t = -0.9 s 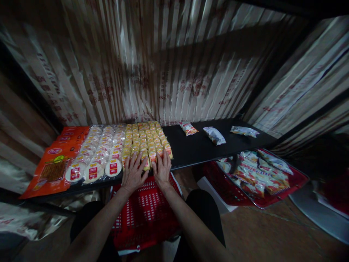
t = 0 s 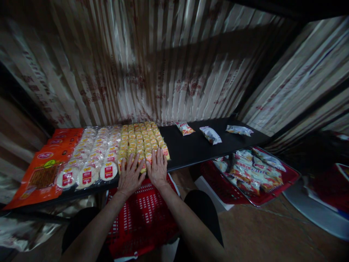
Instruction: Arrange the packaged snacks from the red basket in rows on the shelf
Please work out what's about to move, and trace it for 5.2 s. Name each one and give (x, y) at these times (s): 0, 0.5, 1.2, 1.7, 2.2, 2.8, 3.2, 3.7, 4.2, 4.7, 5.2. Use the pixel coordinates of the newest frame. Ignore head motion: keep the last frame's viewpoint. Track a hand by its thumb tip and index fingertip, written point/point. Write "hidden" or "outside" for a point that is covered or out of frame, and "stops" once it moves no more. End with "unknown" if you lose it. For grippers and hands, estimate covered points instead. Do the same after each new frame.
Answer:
left hand: (145, 173)/(145, 159) (145, 172)/(145, 159) (143, 170)/(139, 155) (143, 168)/(140, 156) (143, 168)/(139, 155) (143, 168)/(140, 155) (143, 168)/(140, 155) (143, 168)/(140, 155) (143, 168)/(140, 155) (140, 173)/(136, 159) (138, 228)/(141, 225)
right hand: (148, 162)/(153, 150) (148, 161)/(153, 150) (151, 157)/(159, 146) (151, 158)/(156, 147) (151, 156)/(158, 145) (152, 153)/(159, 143) (150, 155)/(157, 143) (151, 154)/(156, 143) (150, 155)/(156, 143) (152, 175)/(153, 161) (155, 223)/(154, 222)

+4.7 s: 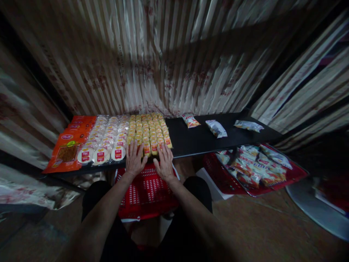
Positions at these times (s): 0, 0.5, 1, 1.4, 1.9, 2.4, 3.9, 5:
empty red plastic basket: (147, 190) (146, 188) (146, 188) (120, 175) stops
left hand: (146, 157)/(143, 145) (142, 202)/(144, 201) (159, 218)/(158, 208) (161, 190)/(162, 178) (145, 155)/(143, 143) (145, 154)/(141, 142) (146, 153)/(144, 142) (116, 146)/(111, 136)
right hand: (156, 160)/(158, 149) (156, 200)/(156, 200) (163, 194)/(158, 193) (162, 167)/(161, 157) (158, 142)/(163, 133) (158, 142)/(163, 134) (157, 142)/(163, 134) (110, 134)/(114, 130)

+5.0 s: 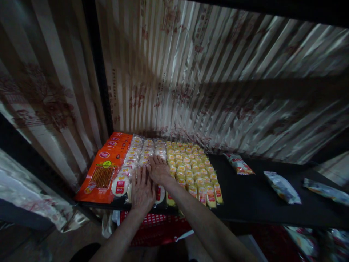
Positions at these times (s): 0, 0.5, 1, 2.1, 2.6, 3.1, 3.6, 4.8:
left hand: (154, 182)/(150, 168) (156, 188)/(153, 173) (155, 188)/(152, 174) (157, 188)/(154, 173) (196, 217)/(195, 195) (190, 204)/(188, 186) (188, 208)/(181, 186) (191, 205)/(188, 186)
right hand: (148, 164)/(150, 157) (144, 157)/(145, 150) (140, 155)/(142, 150) (150, 150)/(151, 142) (213, 197)/(218, 184) (202, 194)/(213, 183) (202, 194)/(213, 182) (198, 194)/(210, 182)

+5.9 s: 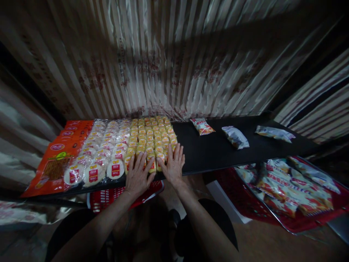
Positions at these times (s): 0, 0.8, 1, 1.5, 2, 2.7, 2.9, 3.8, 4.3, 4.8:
left hand: (153, 173)/(153, 158) (147, 171)/(140, 155) (148, 170)/(144, 155) (150, 170)/(147, 155) (152, 172)/(151, 157) (156, 173)/(154, 158) (157, 174)/(154, 158) (156, 172)/(155, 157) (162, 171)/(157, 156) (164, 168)/(162, 154)

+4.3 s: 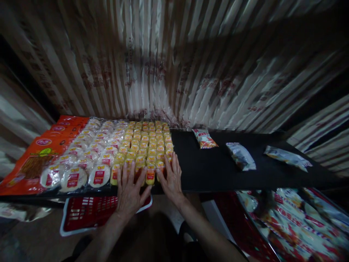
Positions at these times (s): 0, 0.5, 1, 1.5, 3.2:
left hand: (150, 185)/(147, 167) (153, 183)/(152, 166) (157, 182)/(157, 166) (163, 176)/(161, 160) (178, 173)/(177, 160)
right hand: (158, 170)/(164, 156) (159, 165)/(170, 152) (163, 163)/(172, 151) (167, 155)/(172, 147) (175, 128)/(169, 126)

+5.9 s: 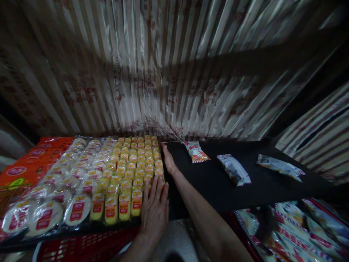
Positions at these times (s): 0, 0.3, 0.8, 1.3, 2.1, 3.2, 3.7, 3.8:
left hand: (168, 199)/(168, 184) (167, 202)/(166, 184) (167, 203)/(165, 184) (158, 212)/(160, 190) (142, 225)/(144, 203) (163, 222)/(165, 201) (188, 218)/(192, 202) (188, 215)/(192, 199)
right hand: (165, 146)/(161, 142) (169, 160)/(165, 153) (169, 164)/(165, 156) (165, 181)/(163, 168) (162, 196)/(166, 181) (171, 198)/(174, 181) (196, 158)/(199, 149) (194, 157)/(198, 149)

